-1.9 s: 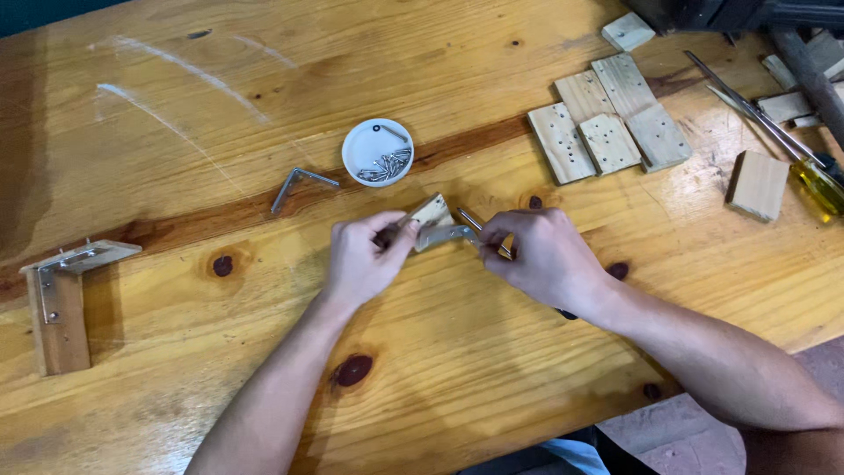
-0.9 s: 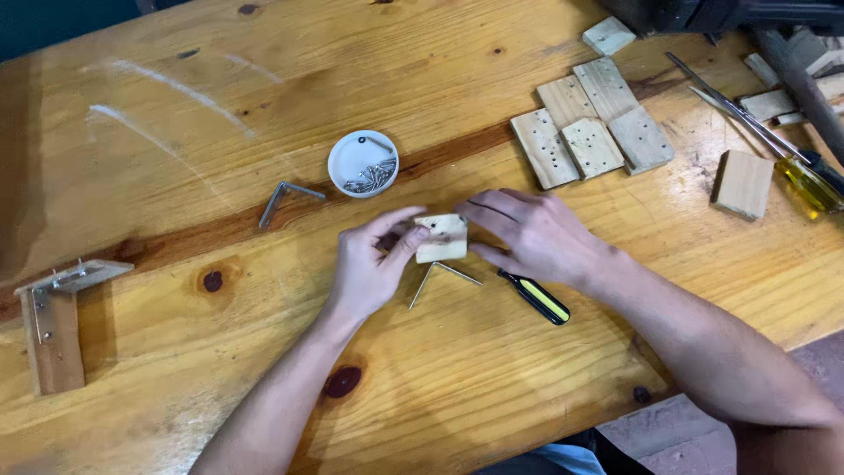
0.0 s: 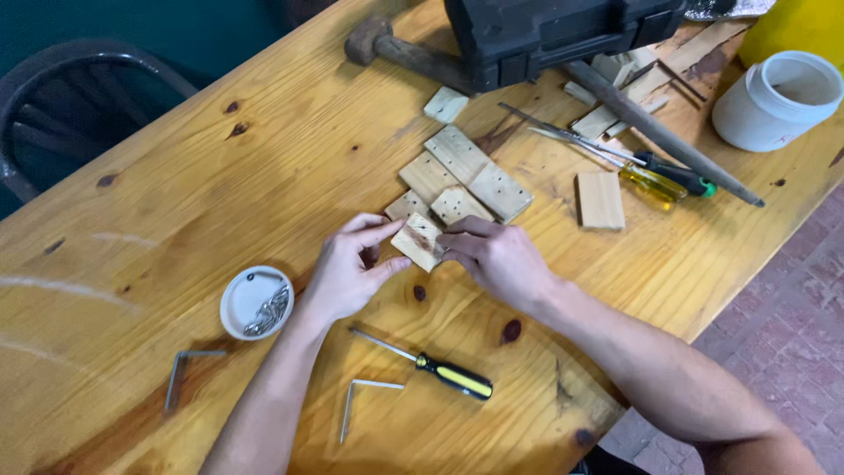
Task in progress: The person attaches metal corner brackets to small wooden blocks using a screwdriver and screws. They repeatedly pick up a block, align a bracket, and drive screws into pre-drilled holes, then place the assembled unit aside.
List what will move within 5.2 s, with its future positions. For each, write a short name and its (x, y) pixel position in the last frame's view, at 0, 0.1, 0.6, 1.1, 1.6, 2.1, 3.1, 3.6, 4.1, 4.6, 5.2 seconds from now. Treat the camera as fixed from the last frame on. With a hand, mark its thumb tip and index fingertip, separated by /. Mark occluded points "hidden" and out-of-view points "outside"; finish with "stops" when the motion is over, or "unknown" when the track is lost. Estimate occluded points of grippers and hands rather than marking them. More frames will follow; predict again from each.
metal corner bracket: (353, 385) (353, 385) (353, 385) (353, 385) (353, 385) (356, 380) (241, 397) (193, 358) (187, 351) (171, 360) (170, 362)
left hand: (411, 261)/(407, 217) (413, 255)/(407, 219) (412, 247)/(411, 224) (403, 244)/(401, 219) (350, 342)/(344, 326) (356, 437)/(334, 418) (221, 469)/(223, 473) (167, 424)/(171, 427) (175, 411)/(175, 398) (178, 436)/(158, 422) outside
right hand: (441, 253)/(443, 245) (453, 247)/(449, 243) (456, 245)/(454, 244) (448, 260)/(445, 255) (418, 314)/(413, 314) (407, 399)/(395, 384) (286, 406)/(291, 408) (237, 359)/(238, 357) (221, 359)/(216, 357) (216, 401)/(209, 394) outside

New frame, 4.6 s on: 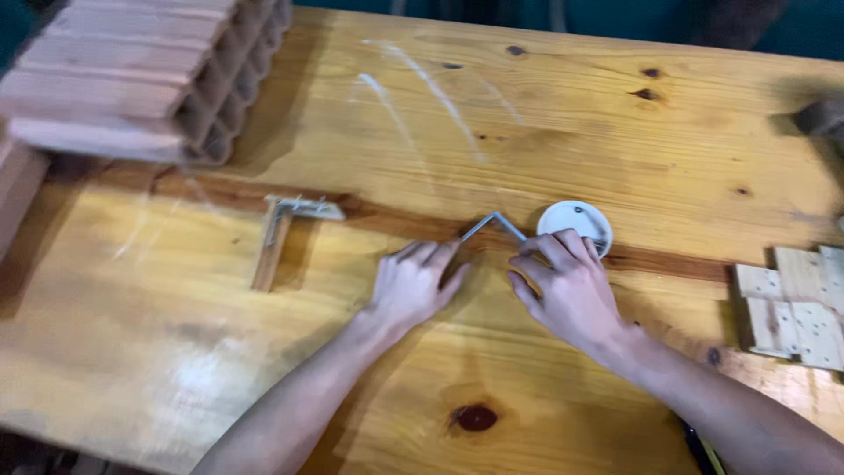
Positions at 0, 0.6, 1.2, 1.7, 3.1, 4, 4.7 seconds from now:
black and yellow screwdriver: (692, 435) (692, 435) hidden hidden hidden (657, 386) (608, 382)
L-shaped wood and bracket assembly: (282, 222) (282, 222) (282, 222) (300, 222) (587, 314) stops
left hand: (461, 269)/(456, 247) (381, 372)/(365, 390) (286, 277)/(254, 281) (296, 279)/(282, 271) (546, 351)/(535, 331) (556, 344)/(540, 325) (579, 337)/(566, 309)
right hand: (514, 276)/(513, 266) (452, 345)/(450, 341) (345, 228)/(335, 193) (351, 223)/(343, 215) (630, 365)/(634, 344) (678, 438)/(686, 409) (641, 401)/(632, 429)

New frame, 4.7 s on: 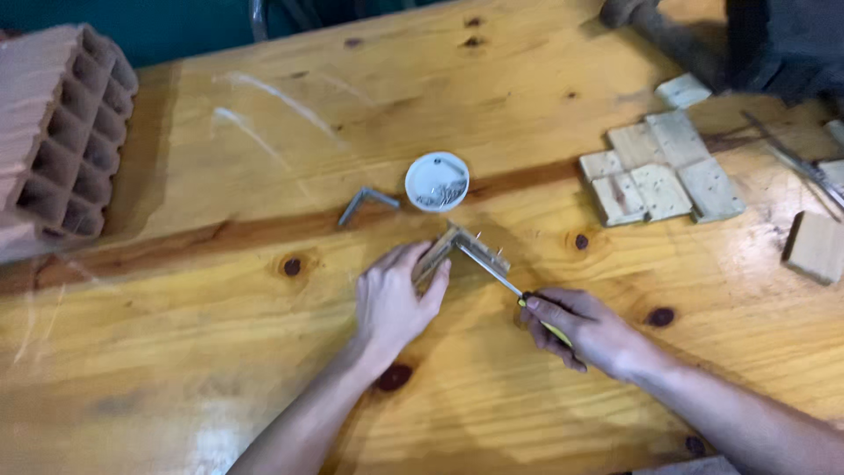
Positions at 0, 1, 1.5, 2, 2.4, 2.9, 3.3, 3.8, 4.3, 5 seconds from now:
black and yellow screwdriver: (526, 301) (526, 289) (525, 285) (526, 281) (527, 285) (529, 284) (529, 283) (532, 282) (532, 284) (530, 293)
left hand: (450, 265)/(436, 245) (443, 261)/(437, 264) (442, 258)/(436, 258) (441, 260)/(438, 251) stops
right hand: (534, 301)/(535, 328) (520, 307)/(521, 293) (526, 301)/(518, 278) (528, 295)/(522, 277) (534, 301)/(527, 295) (532, 299)/(531, 289) (537, 296)/(529, 292) (535, 299)/(534, 284) (531, 304)/(533, 282) (543, 292)/(540, 324)

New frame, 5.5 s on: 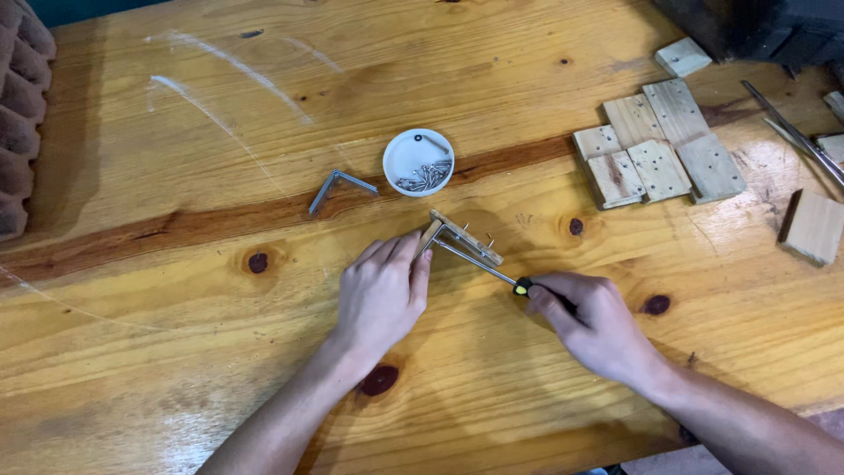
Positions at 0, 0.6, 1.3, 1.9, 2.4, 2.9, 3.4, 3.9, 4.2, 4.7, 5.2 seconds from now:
right hand: (536, 293)/(530, 308) (530, 301)/(525, 282) (525, 300)/(525, 271) (534, 284)/(532, 314) (538, 282)/(531, 325) (538, 285)/(524, 313) (540, 291)/(524, 315) (540, 293)/(530, 326) (525, 307)/(528, 287) (523, 307)/(530, 286) (514, 312)/(520, 294)

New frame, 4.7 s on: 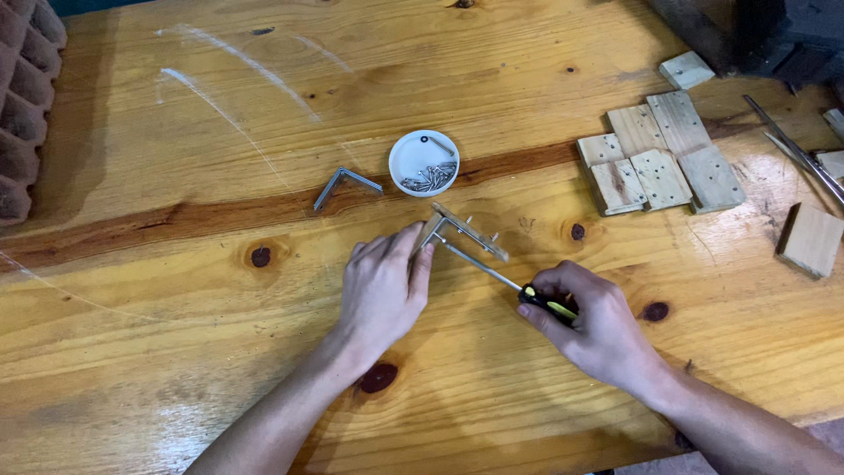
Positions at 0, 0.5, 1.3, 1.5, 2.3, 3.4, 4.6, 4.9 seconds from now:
black and yellow screwdriver: (527, 293) (516, 296) hidden hidden (510, 311) (510, 311) (513, 304) (497, 313)
left hand: (431, 250)/(427, 230) (423, 250)/(419, 230) (431, 261)/(427, 241) (431, 261)/(428, 240) (419, 253)/(417, 232) (419, 263)/(410, 241) (407, 271)/(398, 265) (418, 268)/(409, 262)
right hand: (525, 308)/(533, 287) (517, 313)/(522, 296) (435, 252)/(442, 244) (434, 244)/(436, 242) (450, 237)/(445, 241) (435, 168)/(430, 168) (524, 318)/(517, 306) (511, 320)/(495, 325)

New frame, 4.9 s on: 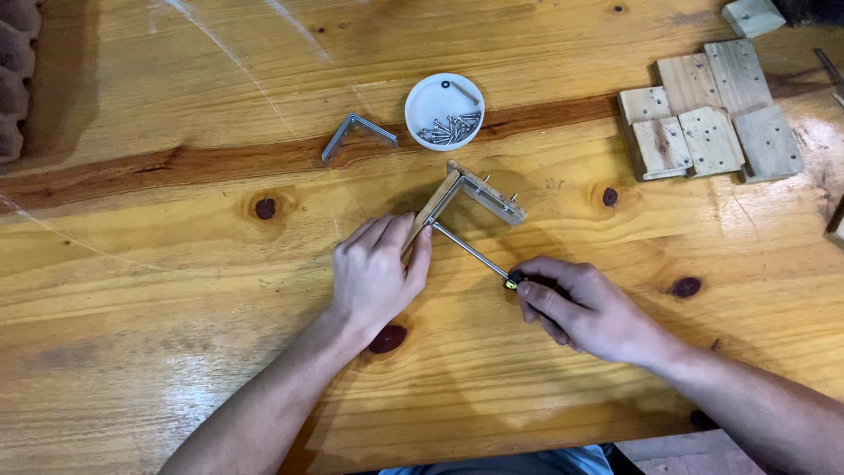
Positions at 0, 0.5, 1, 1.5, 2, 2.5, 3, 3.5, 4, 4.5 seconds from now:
black and yellow screwdriver: (514, 280) (516, 278) (521, 271) (521, 267) (522, 269) (525, 268) (531, 268) (530, 267) (520, 275) (524, 278)
right hand: (528, 288)/(510, 292) (530, 284)/(519, 297) (522, 291)/(511, 269) (526, 285)/(521, 271) (526, 285)/(520, 265) (525, 289)/(525, 259) (531, 273)/(522, 268) (526, 285)/(525, 266) (530, 287)/(529, 308) (537, 276)/(538, 310)

